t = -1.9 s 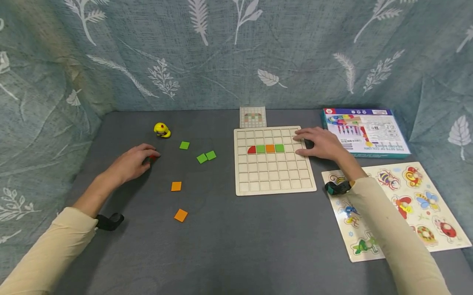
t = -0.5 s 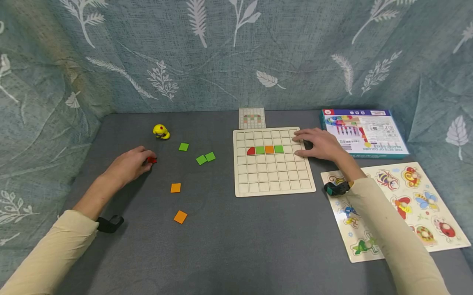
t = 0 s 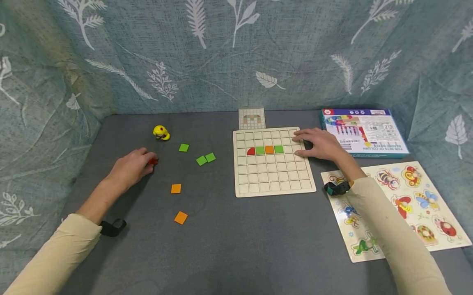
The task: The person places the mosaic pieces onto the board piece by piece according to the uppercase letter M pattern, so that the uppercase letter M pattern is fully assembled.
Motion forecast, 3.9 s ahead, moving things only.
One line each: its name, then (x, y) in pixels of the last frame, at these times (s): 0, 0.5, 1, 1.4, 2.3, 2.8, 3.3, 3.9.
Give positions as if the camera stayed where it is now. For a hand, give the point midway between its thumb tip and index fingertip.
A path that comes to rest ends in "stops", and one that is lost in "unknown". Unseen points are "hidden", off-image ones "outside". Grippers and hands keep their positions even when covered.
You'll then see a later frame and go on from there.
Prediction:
red quarter-circle mosaic piece: (153, 161) (155, 162) (165, 164) (198, 158) (288, 146) (287, 148) stops
left hand: (149, 164) (152, 164) (162, 165) (194, 160) (280, 148) stops

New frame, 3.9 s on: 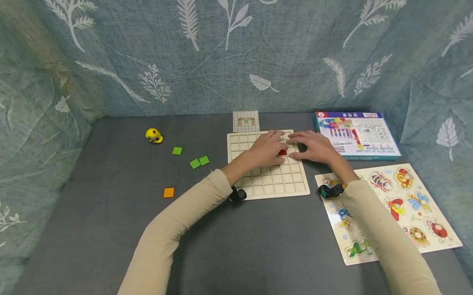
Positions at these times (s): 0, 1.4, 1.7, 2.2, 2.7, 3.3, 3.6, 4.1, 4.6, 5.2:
green square mosaic tile: (194, 163) (194, 163) (194, 163) (194, 163) (195, 164) (197, 171) (201, 169) (240, 155) (245, 159) (245, 161)
left hand: (275, 153) (170, 178) (171, 175) (188, 162) (192, 160) (194, 166) (202, 168) (235, 160) (241, 163) (240, 164)

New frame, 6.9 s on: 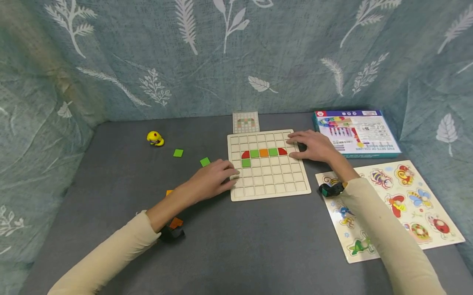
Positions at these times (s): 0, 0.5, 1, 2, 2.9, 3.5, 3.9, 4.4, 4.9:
orange square mosaic tile: (170, 193) (170, 193) (170, 193) (170, 193) (171, 195) (171, 195) (170, 195) (187, 190) (233, 175)
left hand: (227, 178) (171, 192) (164, 195) (166, 191) (166, 193) (166, 194) (165, 195) (182, 191) (226, 175)

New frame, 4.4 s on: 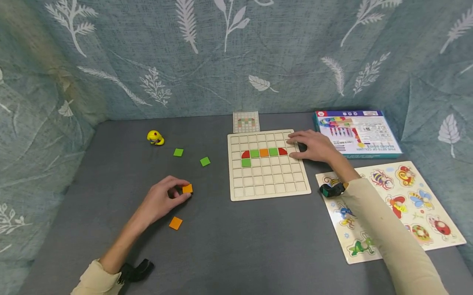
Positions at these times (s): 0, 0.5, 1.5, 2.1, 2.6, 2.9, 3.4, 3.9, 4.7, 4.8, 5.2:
orange square mosaic tile: (187, 189) (233, 174) (248, 171) stops
left hand: (182, 190) (226, 175) (240, 171) (241, 173) (238, 187) (215, 207) (198, 196) (183, 169) (176, 156) stops

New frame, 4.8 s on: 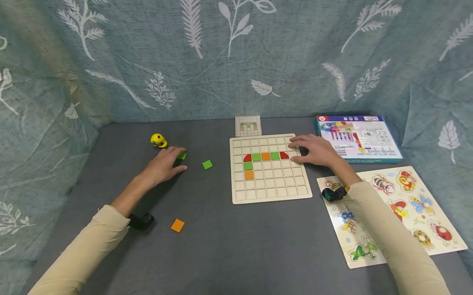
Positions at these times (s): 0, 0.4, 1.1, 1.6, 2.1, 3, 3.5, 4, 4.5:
green square mosaic tile: (182, 156) (183, 159) (185, 162) (185, 162) (187, 163) (259, 158) (283, 162) stops
left hand: (179, 159) (180, 160) (181, 164) (181, 164) (183, 163) (252, 161) (276, 165) (279, 166) (280, 167)

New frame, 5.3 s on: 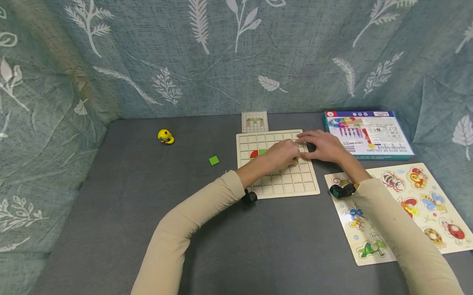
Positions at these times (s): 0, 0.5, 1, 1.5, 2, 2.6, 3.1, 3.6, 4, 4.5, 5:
orange square mosaic tile: (185, 220) (185, 220) (185, 220) (185, 220) (185, 220) (186, 215) (188, 214) (189, 213) (192, 210) (201, 200) (219, 197)
left hand: (284, 164) (281, 166) (281, 166) (221, 196) (191, 213) (181, 214) (183, 212) (185, 213) (188, 209) (196, 201) (214, 198)

